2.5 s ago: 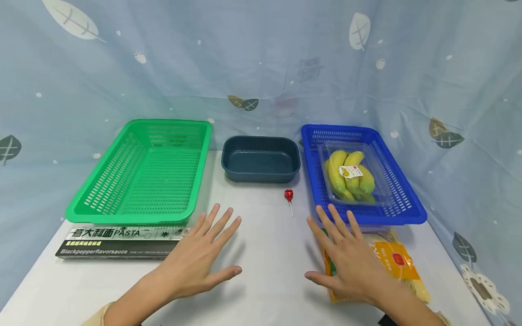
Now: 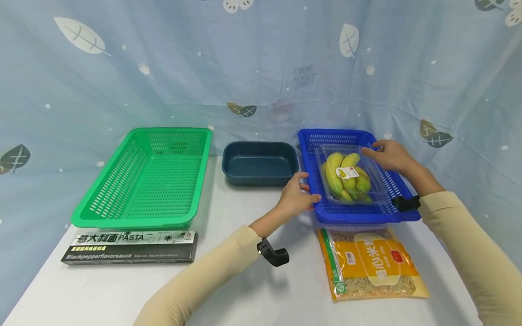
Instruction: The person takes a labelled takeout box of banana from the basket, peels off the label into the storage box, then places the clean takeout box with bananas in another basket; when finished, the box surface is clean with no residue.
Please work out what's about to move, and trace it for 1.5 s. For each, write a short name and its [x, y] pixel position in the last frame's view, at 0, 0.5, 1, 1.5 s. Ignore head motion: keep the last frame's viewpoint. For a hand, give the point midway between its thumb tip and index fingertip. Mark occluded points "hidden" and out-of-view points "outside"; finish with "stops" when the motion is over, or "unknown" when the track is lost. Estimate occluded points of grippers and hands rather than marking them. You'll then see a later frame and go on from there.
clear plastic takeout box of bananas: [350, 176] [348, 176] [345, 173] [354, 162]
white banana label sticker: [347, 172] [347, 173] [341, 173] [347, 160]
right hand: [369, 147] [362, 151] [362, 150] [377, 130]

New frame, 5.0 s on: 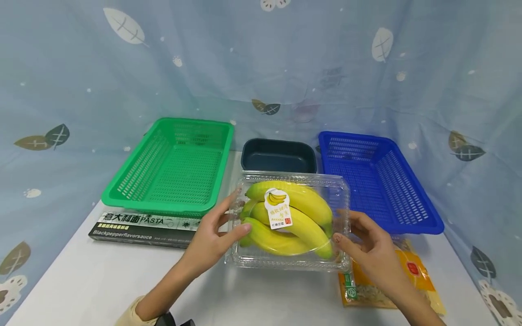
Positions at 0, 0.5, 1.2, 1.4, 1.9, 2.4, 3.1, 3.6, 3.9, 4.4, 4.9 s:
clear plastic takeout box of bananas: [288, 220] [273, 237] [272, 235] [274, 234] stops
white banana label sticker: [278, 208] [263, 224] [264, 220] [264, 218] stops
left hand: [242, 207] [230, 226] [238, 227] [238, 225] stops
right hand: [336, 226] [317, 241] [310, 238] [309, 236] [311, 233] [314, 233] [300, 224] [280, 206] [269, 206] [256, 207] [252, 207]

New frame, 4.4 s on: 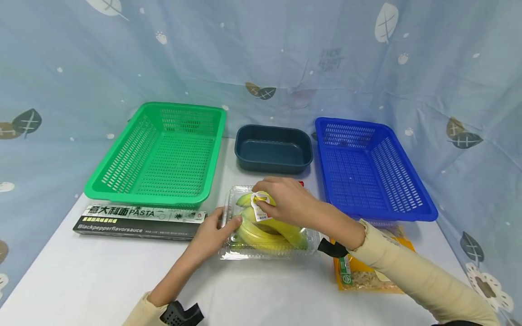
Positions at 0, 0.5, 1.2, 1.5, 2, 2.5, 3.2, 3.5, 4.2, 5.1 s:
white banana label sticker: [261, 206] [261, 208] [260, 209] [259, 209] [260, 210] [262, 210] [266, 197] [271, 195] [280, 196] [286, 183]
left hand: [233, 214] [233, 214] [233, 214] [233, 215] [234, 214] [234, 214] [234, 214] [233, 213] [237, 213] [222, 162]
right hand: [252, 200] [249, 199] [253, 201] [257, 201] [259, 202] [261, 204] [265, 198] [271, 196] [280, 197] [285, 182]

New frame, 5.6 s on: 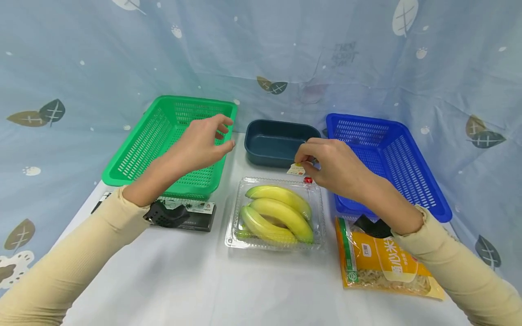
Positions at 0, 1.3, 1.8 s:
white banana label sticker: [297, 168] [307, 147] [307, 147]
left hand: [231, 134] [250, 131] [256, 134]
right hand: [298, 166] [307, 141] [307, 139]

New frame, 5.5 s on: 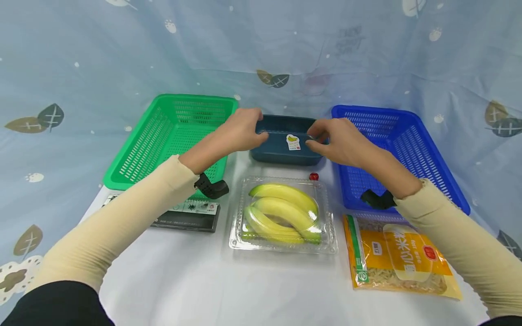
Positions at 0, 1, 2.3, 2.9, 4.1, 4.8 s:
clear plastic takeout box of bananas: [283, 214] [283, 214] [283, 214] [282, 212] [290, 211] [276, 199]
left hand: [264, 126] [251, 159] [238, 196] [242, 189] [242, 189] [220, 184]
right hand: [307, 141] [322, 175] [324, 218] [326, 217] [338, 218] [331, 201]

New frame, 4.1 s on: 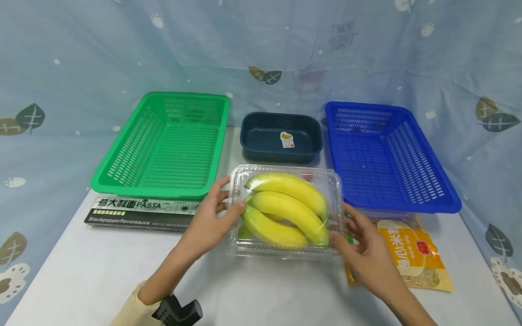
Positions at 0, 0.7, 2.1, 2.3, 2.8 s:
clear plastic takeout box of bananas: [285, 211] [271, 200] [228, 151] [219, 145] [193, 120]
left hand: [236, 189] [213, 185] [177, 159] [167, 156] [142, 138]
right hand: [333, 217] [326, 200] [282, 120] [271, 106] [245, 86]

